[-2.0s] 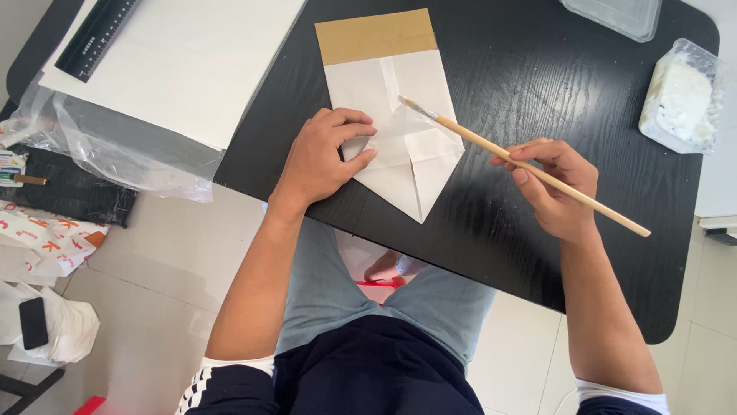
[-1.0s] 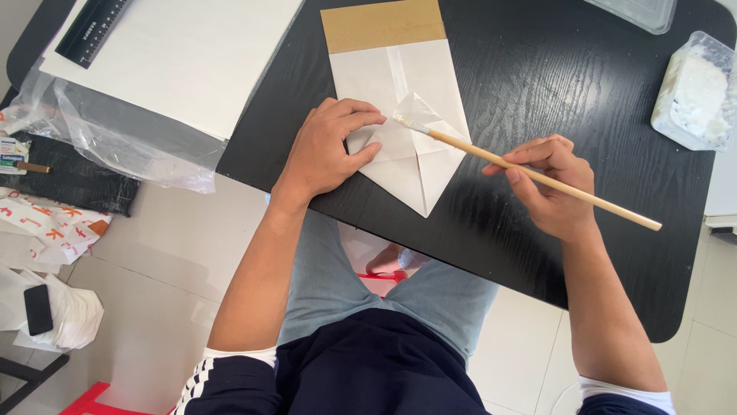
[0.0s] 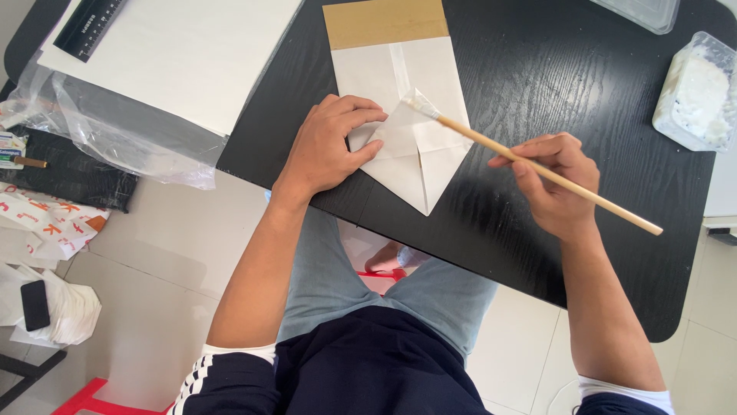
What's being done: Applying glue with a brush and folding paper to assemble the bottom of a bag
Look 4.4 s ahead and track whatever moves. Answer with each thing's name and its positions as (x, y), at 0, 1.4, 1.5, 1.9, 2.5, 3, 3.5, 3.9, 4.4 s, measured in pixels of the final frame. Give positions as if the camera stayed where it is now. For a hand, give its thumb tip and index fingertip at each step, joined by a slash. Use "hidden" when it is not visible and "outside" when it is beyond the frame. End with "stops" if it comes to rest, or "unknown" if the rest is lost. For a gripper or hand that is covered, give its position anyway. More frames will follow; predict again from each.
wooden-handled glue brush: (532, 166) (615, 135) (621, 131) (631, 98) (598, 47) (595, 55) (590, 58) stops
left hand: (381, 142)/(386, 120) (371, 138)/(383, 114) (371, 138)/(383, 114) (369, 134)/(379, 113) stops
right hand: (515, 159)/(517, 152) (592, 128)/(598, 120) (596, 126)/(602, 118) (629, 91)/(632, 91) (564, 50)/(560, 56) (560, 69)/(556, 66) (557, 62)/(554, 60) (558, 65)/(553, 64) (554, 62)/(551, 58)

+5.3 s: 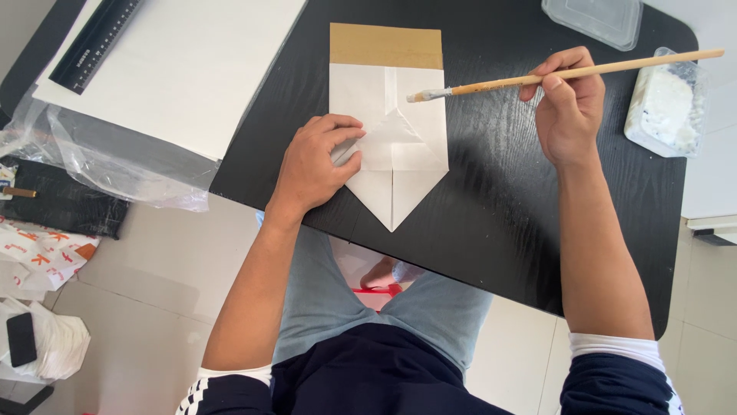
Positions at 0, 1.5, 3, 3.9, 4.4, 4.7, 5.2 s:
wooden-handled glue brush: (567, 75) (563, 82) (559, 82) (730, 118) (668, 142) (660, 147) (660, 147)
right hand: (547, 74)/(545, 72) (522, 87)/(515, 94) (526, 79)/(521, 88) outside/(729, 115) (650, 147)/(669, 134) (712, 171)/(734, 124) (529, 156)/(509, 108)

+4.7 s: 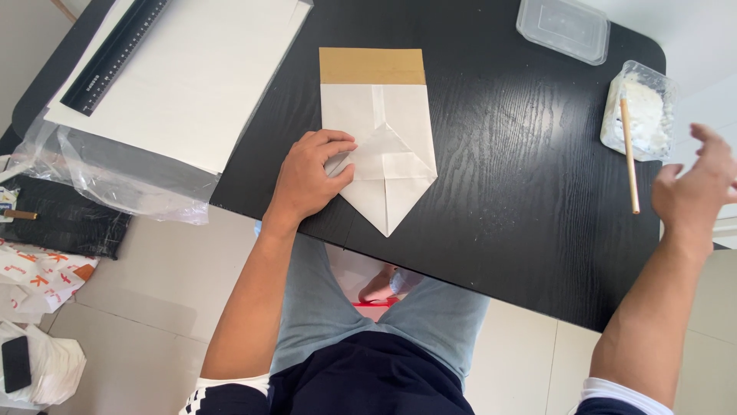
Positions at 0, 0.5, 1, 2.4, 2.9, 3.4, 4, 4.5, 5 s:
right hand: (680, 170)/(695, 127) (507, 160)/(485, 116) (440, 171)/(401, 119) (422, 172)/(402, 153) (417, 174)/(402, 157) (421, 174)/(409, 150) (416, 180)/(410, 149) (413, 177)/(410, 149) (409, 184)/(409, 146)

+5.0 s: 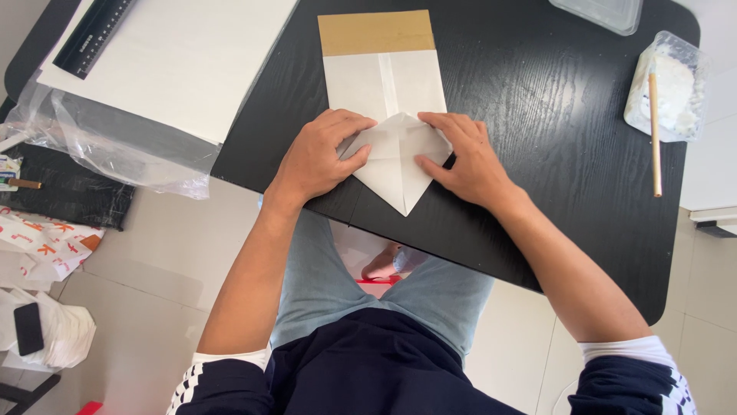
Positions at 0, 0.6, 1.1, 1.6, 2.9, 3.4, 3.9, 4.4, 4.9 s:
left hand: (372, 145)/(376, 127) (369, 146)/(375, 127) (366, 147)/(373, 130) (362, 146)/(373, 139) (363, 148)/(378, 145) (365, 150)/(396, 139) (374, 153)/(395, 149) (381, 162)/(393, 165) (378, 158)/(384, 160)
right hand: (420, 160)/(422, 119) (402, 172)/(416, 109) (420, 162)/(421, 124) (427, 156)/(419, 137) (428, 156)/(415, 146) (427, 156)/(413, 148) stops

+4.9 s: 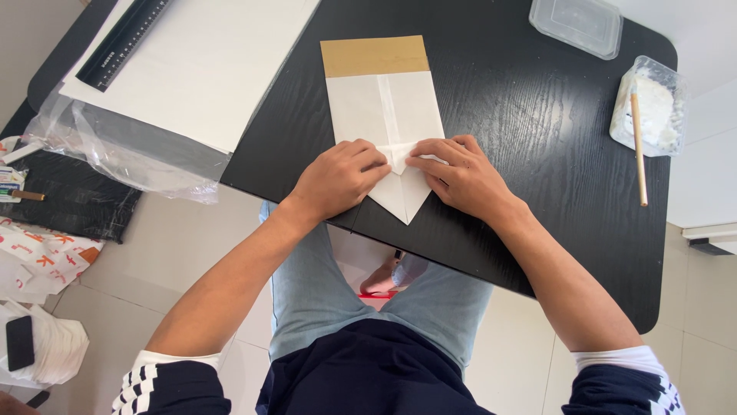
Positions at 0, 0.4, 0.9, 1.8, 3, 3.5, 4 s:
left hand: (379, 168)/(385, 170) (379, 166)/(386, 173) (381, 165)/(386, 173) (368, 162)/(400, 139) (385, 172)/(416, 159) (387, 172)/(413, 156) (367, 191)/(389, 179)
right hand: (429, 166)/(413, 164) (425, 170)/(405, 172) (421, 172)/(402, 175) (424, 172)/(403, 173) (429, 170)/(414, 170) (432, 176)/(415, 168) (445, 197)/(429, 192)

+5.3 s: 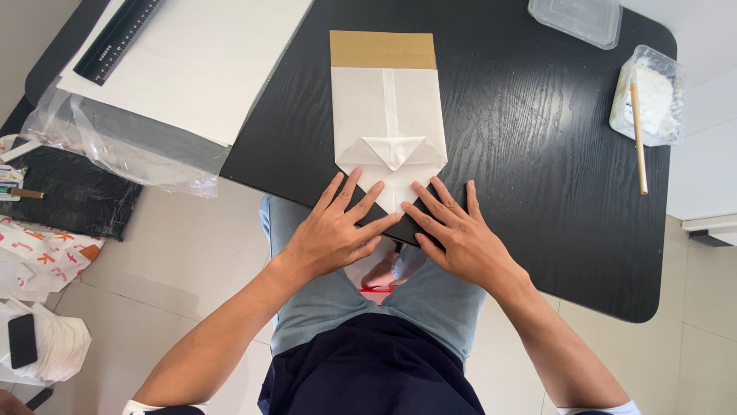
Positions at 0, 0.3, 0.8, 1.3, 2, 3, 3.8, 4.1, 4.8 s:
white paper bag with brown top band: (388, 118) (388, 119) (388, 138) (387, 144) (386, 150) (385, 151) (383, 144) stops
left hand: (383, 237)/(402, 214) (381, 232)/(406, 215) (387, 237)/(394, 236) (394, 239)/(400, 233) (397, 239)/(402, 238) (391, 255)/(395, 254) (402, 234)/(410, 228) (405, 239)/(408, 222) (396, 240)/(393, 242)
right hand: (416, 235)/(400, 206) (412, 241)/(398, 217) (411, 245)/(397, 239) (409, 237)/(405, 230) (407, 236)/(405, 232) (407, 240)/(406, 237) (409, 244)/(413, 228) (408, 244)/(410, 224) (401, 246)/(406, 230)

